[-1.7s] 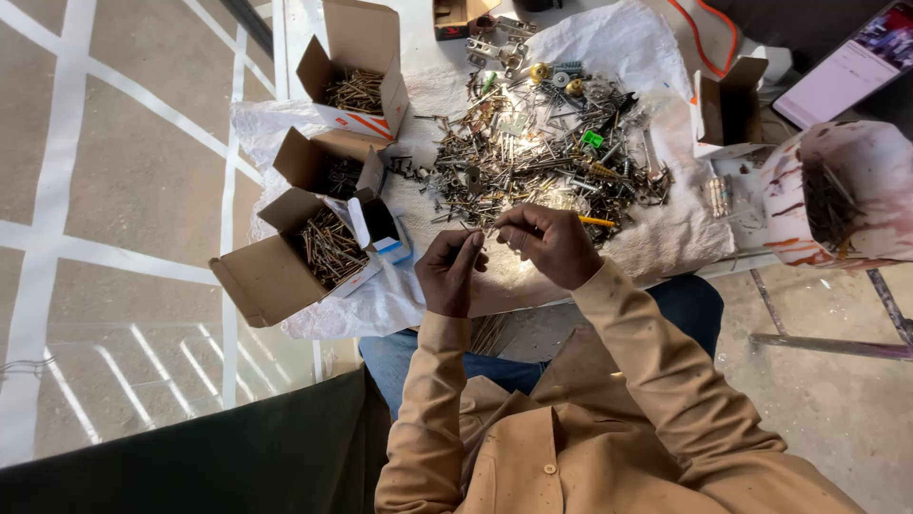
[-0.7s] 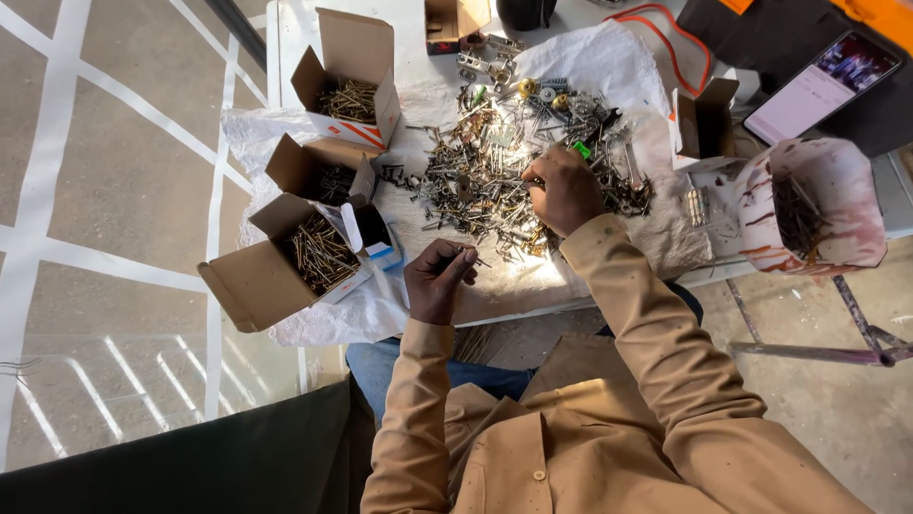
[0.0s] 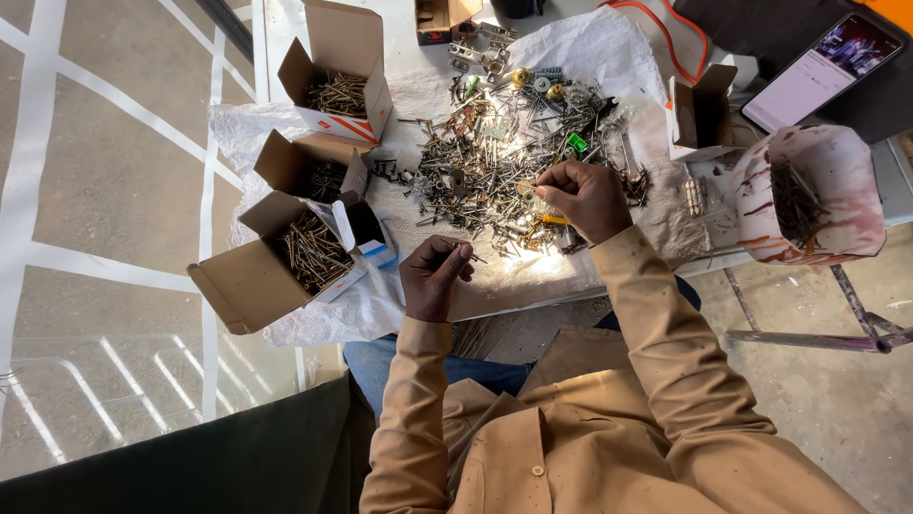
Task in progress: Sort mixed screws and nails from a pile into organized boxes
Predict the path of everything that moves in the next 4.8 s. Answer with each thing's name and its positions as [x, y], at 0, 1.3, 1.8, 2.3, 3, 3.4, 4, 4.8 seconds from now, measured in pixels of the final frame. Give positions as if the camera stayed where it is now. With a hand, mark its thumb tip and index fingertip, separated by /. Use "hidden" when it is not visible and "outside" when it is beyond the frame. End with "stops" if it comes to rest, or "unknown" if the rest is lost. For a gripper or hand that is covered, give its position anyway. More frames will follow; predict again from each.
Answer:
left hand: [471, 247]/[464, 254] [461, 247]/[457, 249] [494, 259]/[484, 278] [487, 255]/[484, 272] [488, 256]/[481, 274] [488, 256]/[481, 271] [491, 256]/[486, 275] [485, 254]/[479, 266]
right hand: [542, 186]/[539, 180] [469, 251]/[464, 246] [593, 234]/[578, 239] [867, 200]/[889, 188] [527, 192]/[525, 170] [525, 191]/[523, 178] [853, 195]/[865, 183] [524, 184]/[502, 169]

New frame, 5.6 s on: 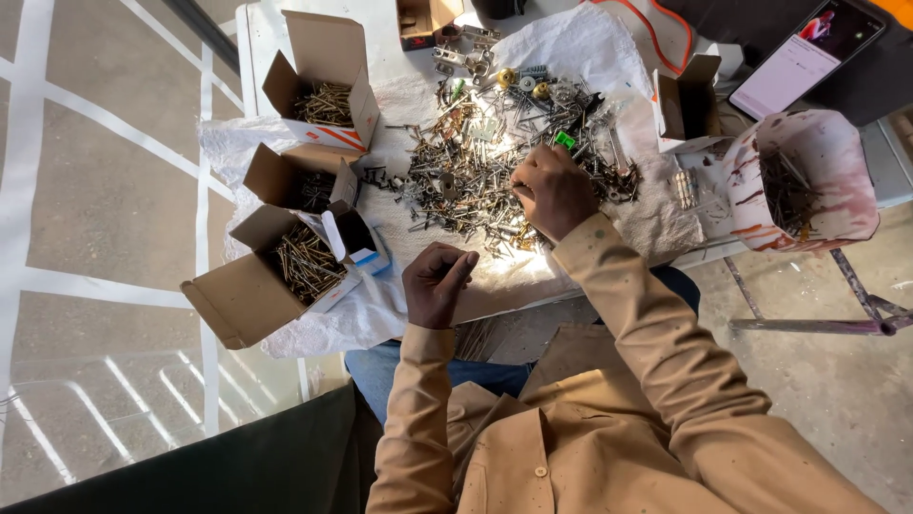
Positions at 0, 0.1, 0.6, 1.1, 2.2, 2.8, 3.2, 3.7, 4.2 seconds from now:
thin dark nail: hidden hidden [466, 235] [459, 234] [458, 262] stops
long brass screw: hidden hidden hidden hidden hidden hidden [341, 254] [269, 257] hidden
left hand: [477, 253]/[470, 271] [476, 253]/[470, 270] [462, 238]/[456, 225] [464, 239]/[452, 223] [445, 252]/[447, 262] [446, 247]/[447, 257] [426, 255]/[433, 253] [418, 255]/[426, 267] [442, 248]/[452, 248]
right hand: [519, 188]/[521, 184] [517, 189]/[519, 189] [474, 237]/[470, 233] [517, 213]/[515, 211] [474, 224]/[477, 218] [471, 213]/[476, 212] [347, 250]/[329, 248] [285, 280]/[286, 278] [510, 195]/[508, 190]

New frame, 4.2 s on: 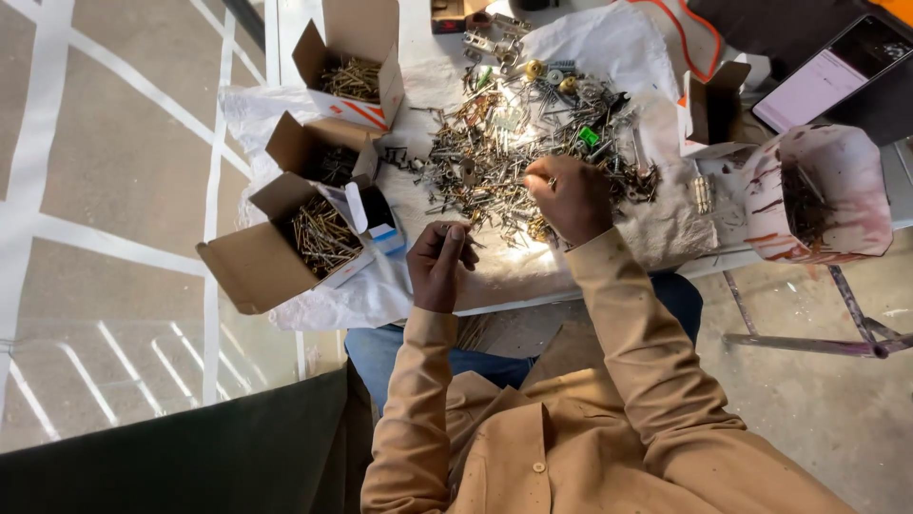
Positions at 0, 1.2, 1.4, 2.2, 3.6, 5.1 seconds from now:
left hand: [458, 228]/[467, 229] [471, 225]/[476, 226] [466, 226]/[472, 230] [495, 243]/[486, 262] [486, 234]/[482, 243] [444, 223]/[458, 224]
right hand: [528, 180]/[527, 176] [501, 206]/[501, 202] [479, 234]/[475, 230] [644, 216]/[635, 221] [543, 169]/[544, 166] [524, 191]/[528, 198]

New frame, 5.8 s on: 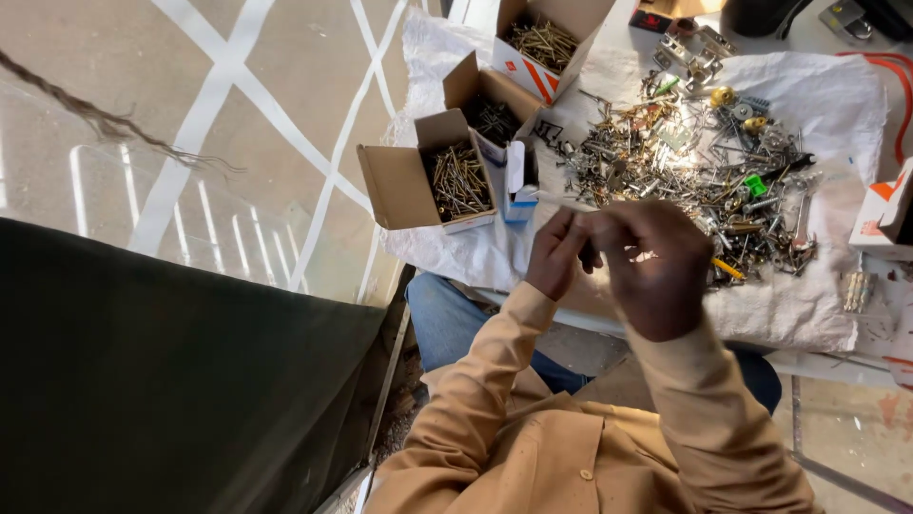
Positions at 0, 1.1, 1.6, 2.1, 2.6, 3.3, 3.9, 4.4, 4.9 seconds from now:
small bunch of nails: hidden hidden hidden hidden hidden [676, 237] [617, 229] [638, 233] [636, 237]
left hand: [584, 216]/[593, 231] [610, 231]/[608, 261] [637, 260]/[617, 281] [633, 260]/[615, 283] [638, 256]/[616, 283] [667, 244]/[660, 225] [605, 220]/[629, 235] [629, 228]/[638, 231] [631, 232]/[638, 230]
right hand: [588, 208]/[590, 217] [780, 293]/[773, 305] [708, 239]/[754, 227] [647, 222]/[648, 200] [727, 239]/[723, 229] [684, 237]/[683, 237] [699, 228]/[705, 226] [709, 213]/[712, 210] [646, 245]/[656, 231]

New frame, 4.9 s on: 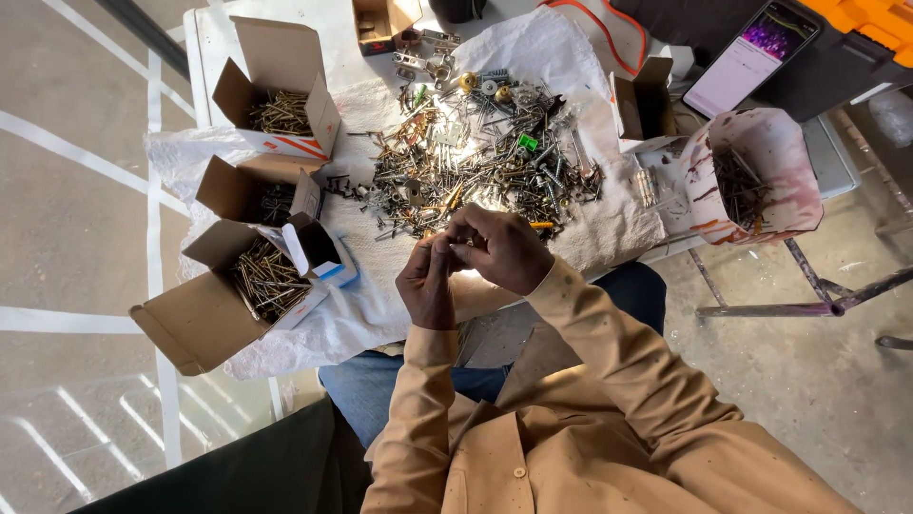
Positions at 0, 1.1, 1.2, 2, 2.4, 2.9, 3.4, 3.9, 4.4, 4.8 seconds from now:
right hand: [454, 247]/[452, 232] [498, 147]/[494, 135] [506, 153]/[500, 142] [501, 170]/[508, 158] [506, 180]/[503, 178] [458, 246]/[458, 243] [516, 200]/[516, 198] [478, 211]/[478, 207] [441, 259]/[448, 262] [446, 247]/[448, 263]

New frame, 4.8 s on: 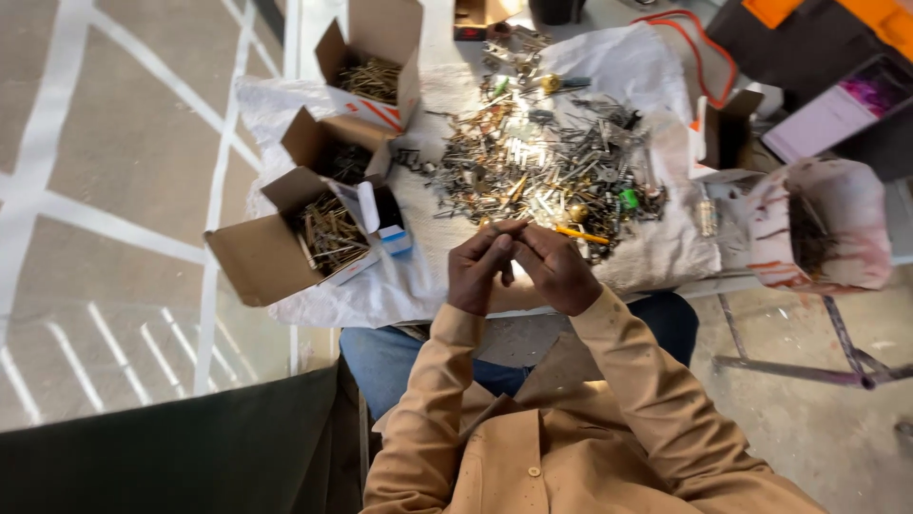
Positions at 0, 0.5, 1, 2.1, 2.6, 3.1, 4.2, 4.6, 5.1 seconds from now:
small bunch of nails: [509, 236] [487, 235] [485, 235] [512, 237] hidden hidden [500, 238] stops
left hand: [508, 234]/[517, 223] [488, 232]/[495, 231] [489, 235]/[491, 230] [507, 239]/[507, 234] [504, 262]/[503, 260] [631, 240]/[638, 237] [510, 241]/[515, 236] stops
right hand: [509, 237]/[506, 253] [533, 187]/[541, 189] [549, 193]/[545, 198] [521, 247]/[518, 251] [605, 167]/[590, 142] [804, 174]/[829, 182] [599, 123]/[607, 143] [582, 151]/[580, 151] [594, 177]/[585, 174]

